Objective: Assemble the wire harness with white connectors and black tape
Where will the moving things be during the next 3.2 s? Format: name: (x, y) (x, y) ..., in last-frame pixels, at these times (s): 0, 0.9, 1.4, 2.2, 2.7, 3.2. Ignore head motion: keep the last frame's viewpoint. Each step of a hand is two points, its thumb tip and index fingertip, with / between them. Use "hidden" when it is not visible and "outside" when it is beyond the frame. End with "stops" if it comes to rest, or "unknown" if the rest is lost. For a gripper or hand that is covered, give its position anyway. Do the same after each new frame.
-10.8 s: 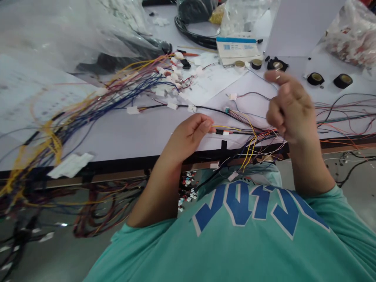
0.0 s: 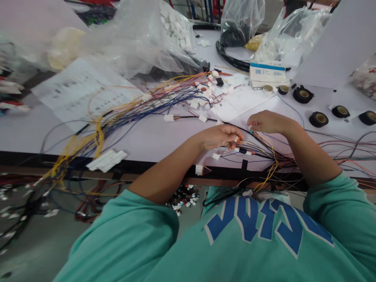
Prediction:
right hand: (252, 128)/(248, 129) (234, 111)/(229, 101) (216, 109)/(210, 105) (231, 97)/(223, 99) (259, 100)/(250, 102) (266, 131)/(262, 136)

